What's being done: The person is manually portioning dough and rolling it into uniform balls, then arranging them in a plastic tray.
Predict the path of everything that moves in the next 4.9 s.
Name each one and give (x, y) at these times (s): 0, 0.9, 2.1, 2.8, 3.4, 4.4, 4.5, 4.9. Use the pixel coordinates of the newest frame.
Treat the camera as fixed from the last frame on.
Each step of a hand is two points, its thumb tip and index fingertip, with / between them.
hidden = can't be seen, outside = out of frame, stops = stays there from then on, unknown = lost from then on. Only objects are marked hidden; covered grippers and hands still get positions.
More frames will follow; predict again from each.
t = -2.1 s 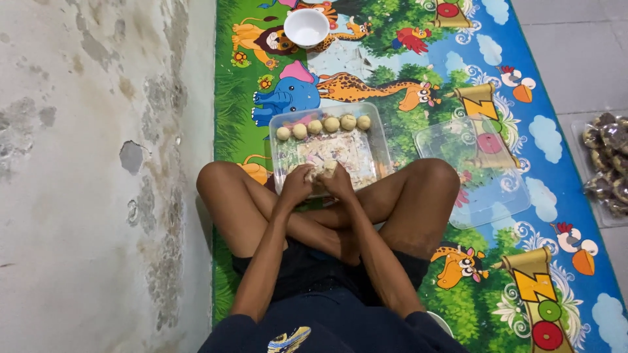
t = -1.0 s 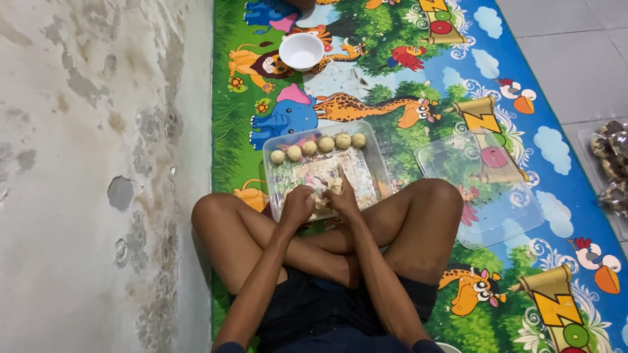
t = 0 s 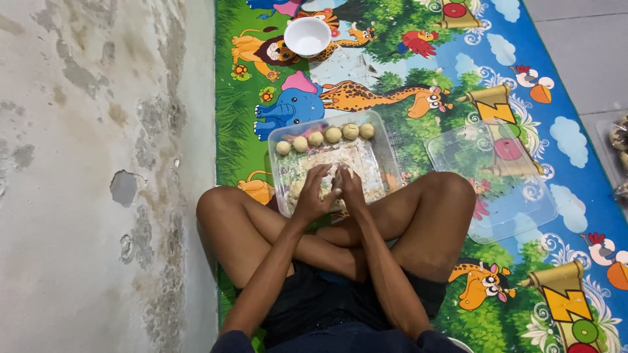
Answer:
small piece of pale dough: (339, 178) (321, 181) (324, 185) (331, 192) (322, 185) (336, 183) stops
left hand: (338, 188)/(331, 165) (315, 169)/(317, 184) (318, 170)/(330, 179) (335, 179)/(336, 195) (319, 177)/(326, 180) (334, 191)/(335, 169) (333, 193)/(328, 172) (335, 195)/(330, 173)
right hand: (341, 164)/(343, 169) (319, 196)/(327, 171) (326, 184)/(321, 177) (345, 168)/(327, 174) (340, 172)/(326, 169) (343, 163)/(335, 179) (343, 160)/(339, 173) (343, 169)/(339, 161)

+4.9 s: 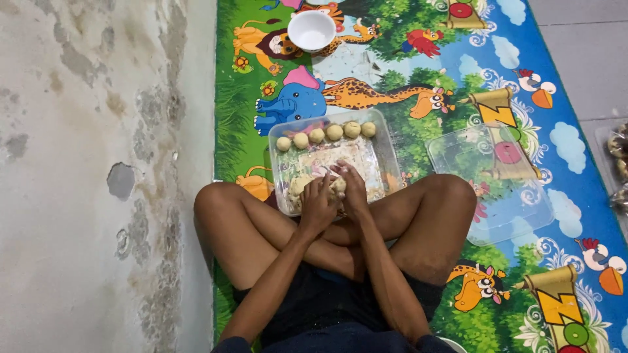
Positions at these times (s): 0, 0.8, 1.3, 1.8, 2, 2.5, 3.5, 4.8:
small piece of pale dough: (338, 184) (330, 178) (352, 181) (357, 178) (341, 183) (338, 186) (342, 182) (346, 183)
left hand: (335, 196)/(330, 173) (327, 178)/(329, 187) (333, 186)/(340, 208) (333, 185)/(333, 186) (337, 192)/(338, 174) (336, 188)/(331, 198) (322, 179)/(329, 196) (331, 187)/(337, 205)
right hand: (344, 170)/(340, 161) (340, 175)/(333, 161) (336, 170)/(340, 182) (343, 168)/(345, 179) (355, 166)/(342, 166) (345, 174)/(329, 162) (335, 173)/(334, 176) (336, 176)/(336, 183)

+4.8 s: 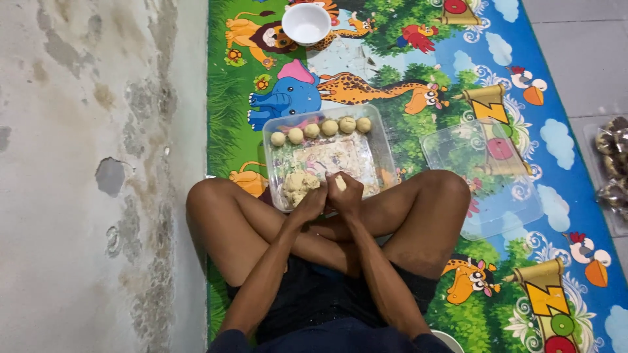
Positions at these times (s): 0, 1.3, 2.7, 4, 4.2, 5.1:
small piece of pale dough: (341, 183) (348, 173) (352, 174) (326, 172) (324, 169) (333, 176)
left hand: (325, 187)/(331, 205) (326, 184)/(327, 200) (326, 197)/(313, 167) (338, 169)/(336, 177) (337, 165)/(333, 178) (346, 180)/(334, 166)
right hand: (330, 176)/(330, 183) (328, 169)/(341, 170) (344, 162)/(340, 178) (356, 150)/(349, 148) (345, 154)/(339, 149) (338, 152)/(336, 161)

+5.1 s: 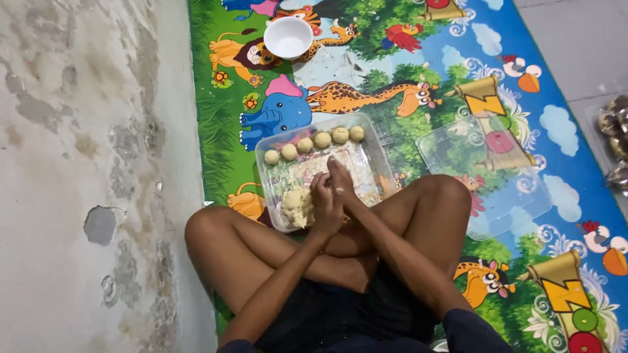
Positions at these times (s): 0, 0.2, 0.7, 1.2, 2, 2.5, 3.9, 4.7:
small piece of pale dough: (328, 183) (321, 191) (308, 188) (306, 198) (308, 187) (301, 190) (308, 190) (312, 192)
left hand: (341, 188)/(328, 174) (336, 183)/(329, 183) (318, 178)/(312, 193) (289, 168)/(317, 161) (332, 182)/(329, 192) (290, 165)/(305, 164) (290, 169)/(312, 169) (298, 173)/(310, 184)
right hand: (332, 158)/(330, 167) (337, 160)/(319, 166) (333, 165)/(318, 164) (311, 198)/(315, 163) (320, 195)/(315, 196) (315, 196)/(313, 188) (303, 202)/(311, 194) (306, 195)/(311, 190)

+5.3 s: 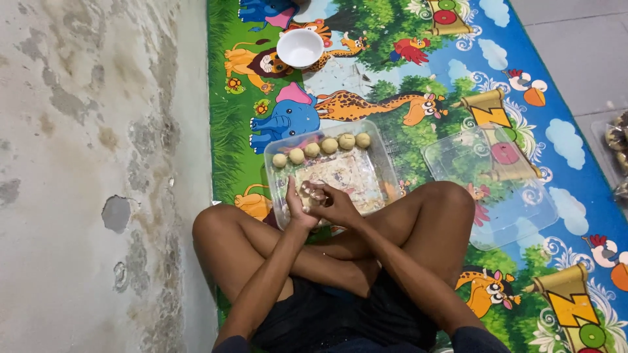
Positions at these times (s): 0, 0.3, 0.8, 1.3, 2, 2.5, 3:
small piece of pale dough: (310, 197) (312, 197) (314, 201) (313, 192) (340, 182) (333, 200) (321, 191)
left hand: (289, 175)/(303, 191) (299, 180)/(306, 195) (304, 176)/(305, 195) (304, 172)/(309, 195) (321, 180)/(311, 173) (354, 209)/(338, 172) (333, 179)/(333, 184)
right hand: (310, 211)/(311, 187) (308, 205)/(315, 197) (318, 213)/(317, 195) (322, 189)/(324, 167) (334, 173)/(331, 187) (329, 170)/(326, 184) (354, 164)/(326, 177)

